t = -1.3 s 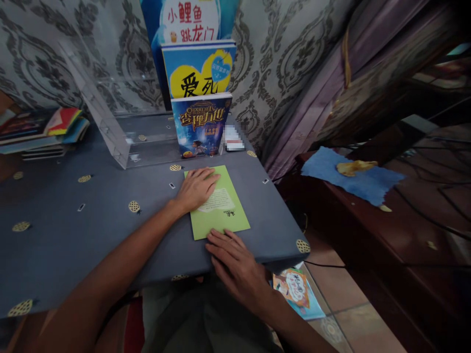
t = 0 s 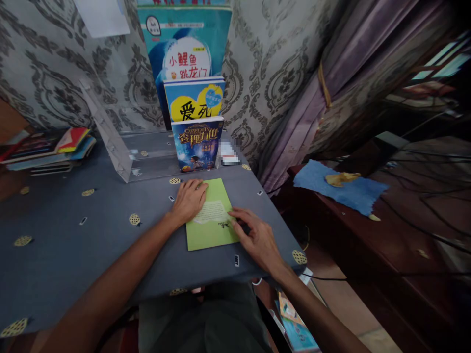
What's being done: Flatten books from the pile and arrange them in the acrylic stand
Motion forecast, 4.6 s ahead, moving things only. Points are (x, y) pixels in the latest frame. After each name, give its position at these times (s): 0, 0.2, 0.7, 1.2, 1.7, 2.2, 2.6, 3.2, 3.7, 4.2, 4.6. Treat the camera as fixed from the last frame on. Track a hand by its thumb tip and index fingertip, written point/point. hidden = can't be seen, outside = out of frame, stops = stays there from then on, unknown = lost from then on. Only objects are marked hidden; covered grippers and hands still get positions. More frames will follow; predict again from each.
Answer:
green-backed book with girl on cover: (210, 213) (204, 212) (204, 213) (194, 214) stops
left hand: (204, 192)/(209, 186) (202, 191)/(208, 186) (201, 190)/(206, 184) (201, 191)/(200, 190) (224, 199)/(217, 191) (220, 199)/(214, 198) (219, 197)/(213, 200) (217, 197)/(212, 200) (217, 199)/(213, 201) (220, 200)/(215, 198) (206, 239)/(214, 213)
right hand: (233, 221)/(225, 215) (229, 212)/(223, 208) (222, 183)/(218, 179) (221, 184)/(222, 186) (225, 183)/(227, 184) (226, 181)/(226, 182) (225, 180)/(225, 181) (229, 177)/(227, 178) (228, 176)/(224, 178) (225, 182)/(219, 181) (224, 186)/(219, 184)

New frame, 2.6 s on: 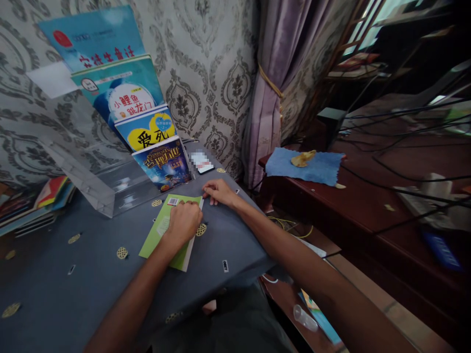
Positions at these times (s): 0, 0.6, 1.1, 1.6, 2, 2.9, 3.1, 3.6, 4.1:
green-backed book with girl on cover: (173, 230) (173, 230) (172, 230) (173, 230) (175, 230) (177, 216) stops
left hand: (197, 208)/(194, 213) (195, 209)/(193, 213) (196, 211)/(195, 214) (199, 211)/(196, 210) (191, 253)/(196, 225) (197, 233)/(197, 227) (197, 232)/(198, 227) stops
right hand: (202, 190)/(202, 191) (203, 187)/(202, 188) (201, 186)/(199, 189) (201, 192)/(197, 193) (201, 197)/(197, 196) (195, 199)/(188, 195) (194, 202)/(189, 202) (188, 211)/(187, 214) (187, 215)/(187, 219)

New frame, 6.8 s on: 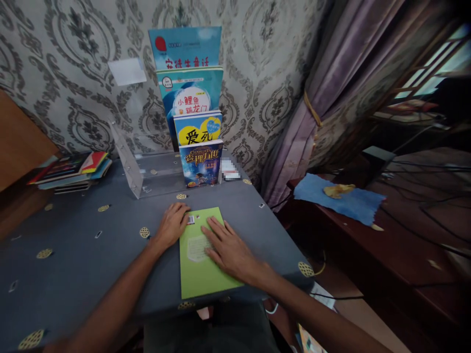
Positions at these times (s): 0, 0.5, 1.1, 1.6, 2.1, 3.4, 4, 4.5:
green-backed book with girl on cover: (208, 251) (210, 261) (205, 230) (198, 193) (200, 191) (205, 163) (205, 151) (201, 160)
left hand: (188, 214)/(192, 211) (191, 220)/(198, 215) (184, 204)/(196, 211) unknown
right hand: (206, 249)/(200, 229) (238, 290)/(211, 273) (222, 232)/(213, 227) (213, 195)/(206, 195) (215, 192)/(214, 189) (219, 167)/(219, 162) (219, 157)/(218, 153) (219, 162)/(217, 156)

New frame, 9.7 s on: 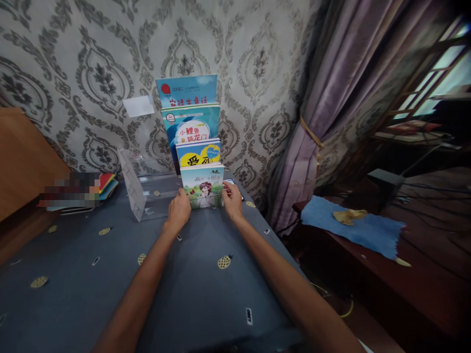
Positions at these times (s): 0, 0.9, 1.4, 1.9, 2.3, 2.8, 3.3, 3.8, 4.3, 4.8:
black book with blue spine: (72, 188) (72, 188) (72, 188) (72, 188) (72, 188) (73, 189) (75, 187) (77, 198) (84, 219) (87, 240)
left hand: (187, 196)/(185, 196) (188, 196)/(184, 195) (189, 199)/(184, 197) (156, 212)/(157, 203) (98, 197)/(98, 192) (79, 200)/(82, 193) (83, 198)/(86, 194) (85, 216)/(87, 198) (88, 234)/(90, 216) (92, 230)/(90, 232)

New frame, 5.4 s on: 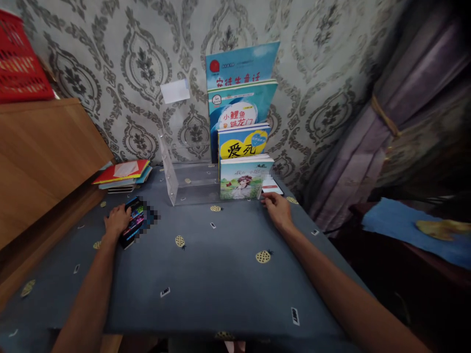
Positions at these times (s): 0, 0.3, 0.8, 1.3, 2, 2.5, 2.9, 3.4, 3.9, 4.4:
black book with blue spine: (135, 222) (144, 231) (157, 236) (170, 241) (199, 249) (241, 252) (260, 248) (264, 248) (264, 249) (268, 251)
left hand: (129, 207)/(128, 208) (132, 210)/(126, 217) (143, 214)/(139, 216) (155, 218)/(154, 217) (175, 226)/(175, 220) (202, 227)/(203, 223) (218, 222)/(220, 217) (224, 226)/(231, 225) (225, 227)/(226, 228) (226, 227)/(225, 230)
right hand: (265, 199)/(260, 195) (265, 199)/(262, 195) (266, 199)/(261, 195) (266, 200)/(261, 195) (269, 201)/(264, 198) (259, 214)/(250, 212) (238, 238)/(231, 233) (237, 242)/(228, 231) (247, 229)/(243, 230) (262, 219)/(271, 231)

